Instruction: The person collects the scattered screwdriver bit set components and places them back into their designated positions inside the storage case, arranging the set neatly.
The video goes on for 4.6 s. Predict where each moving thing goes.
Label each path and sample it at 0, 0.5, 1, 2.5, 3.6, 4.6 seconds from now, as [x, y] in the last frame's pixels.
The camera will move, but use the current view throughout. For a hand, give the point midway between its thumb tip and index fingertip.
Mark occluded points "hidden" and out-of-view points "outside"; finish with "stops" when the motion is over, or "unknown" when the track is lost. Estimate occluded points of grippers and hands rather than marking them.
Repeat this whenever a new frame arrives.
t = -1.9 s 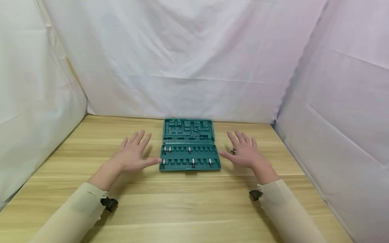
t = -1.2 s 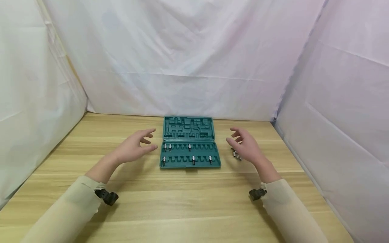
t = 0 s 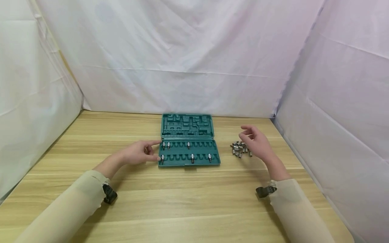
silver screwdriver bit socket: hidden [253, 146] [253, 145] [253, 145] [250, 136] [232, 129]
right hand: [242, 130] [256, 137] [257, 144] [257, 147] [252, 136] [232, 127]

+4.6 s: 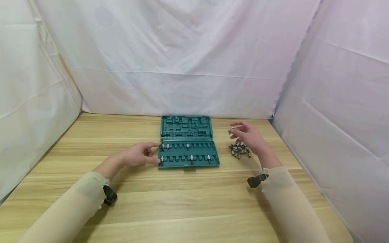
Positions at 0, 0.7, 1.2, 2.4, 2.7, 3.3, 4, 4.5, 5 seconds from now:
silver screwdriver bit socket: [231, 130] [216, 131] [205, 133] [184, 136] [181, 139] [173, 145] stops
right hand: [231, 128] [217, 130] [205, 133] [184, 136] [180, 138] [172, 145] stops

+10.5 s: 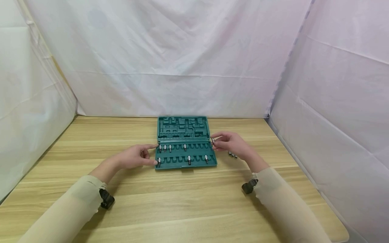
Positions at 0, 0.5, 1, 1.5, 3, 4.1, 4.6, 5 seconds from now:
silver screwdriver bit socket: [213, 142] [200, 140] [189, 140] [183, 143] [175, 146] stops
right hand: [213, 140] [199, 139] [189, 140] [182, 143] [174, 147] stops

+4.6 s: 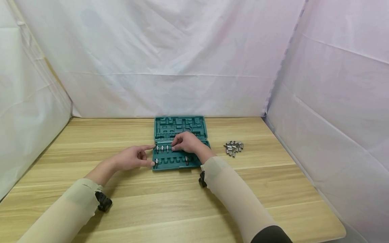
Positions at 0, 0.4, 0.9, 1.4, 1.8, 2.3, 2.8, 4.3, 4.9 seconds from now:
silver screwdriver bit socket: hidden hidden hidden hidden hidden hidden hidden [236, 143] [214, 139]
right hand: [171, 148] [172, 147] [171, 147] [175, 142] [183, 146] [208, 140] [235, 141] [238, 142] [214, 139]

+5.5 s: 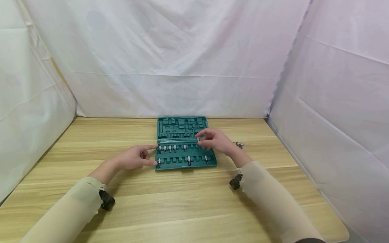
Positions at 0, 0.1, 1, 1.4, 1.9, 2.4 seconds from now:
silver screwdriver bit socket: [198, 140] [197, 140] [181, 144] [180, 145] stops
right hand: [197, 140] [196, 140] [181, 144] stops

